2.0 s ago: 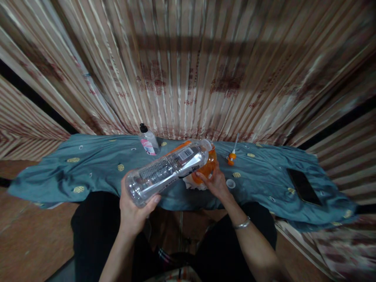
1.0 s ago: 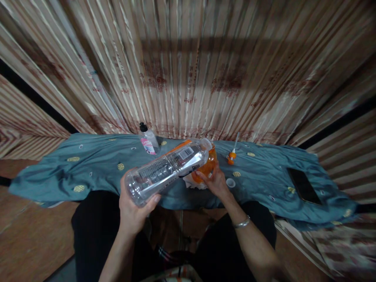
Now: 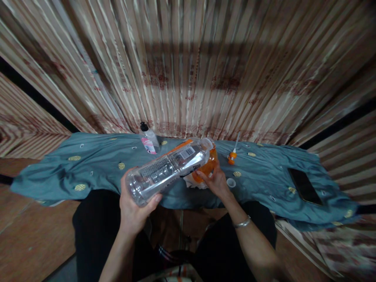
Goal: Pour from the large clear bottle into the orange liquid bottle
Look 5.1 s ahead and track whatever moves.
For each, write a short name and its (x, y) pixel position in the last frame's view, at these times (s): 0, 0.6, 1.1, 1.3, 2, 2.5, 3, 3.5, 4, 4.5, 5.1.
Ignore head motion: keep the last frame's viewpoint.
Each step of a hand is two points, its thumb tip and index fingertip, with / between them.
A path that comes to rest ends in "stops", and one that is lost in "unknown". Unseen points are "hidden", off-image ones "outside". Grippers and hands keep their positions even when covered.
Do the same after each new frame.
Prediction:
left hand: (160, 191)/(137, 170) (160, 192)/(136, 170) (160, 192)/(136, 170) (160, 192)/(136, 170) (158, 193)/(135, 170) (160, 192)/(136, 170) (159, 193)/(136, 170) (159, 192)/(138, 171) (161, 193)/(142, 174) (166, 192)/(146, 174) (167, 195)/(146, 174)

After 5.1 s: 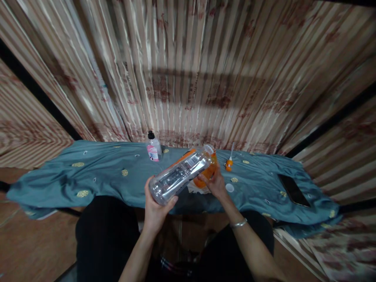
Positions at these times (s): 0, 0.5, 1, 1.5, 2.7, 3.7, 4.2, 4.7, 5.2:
left hand: (175, 196)/(154, 178) (180, 199)/(153, 176) (177, 194)/(151, 175) (175, 196)/(147, 175) (175, 198)/(147, 174) (172, 195)/(149, 179) stops

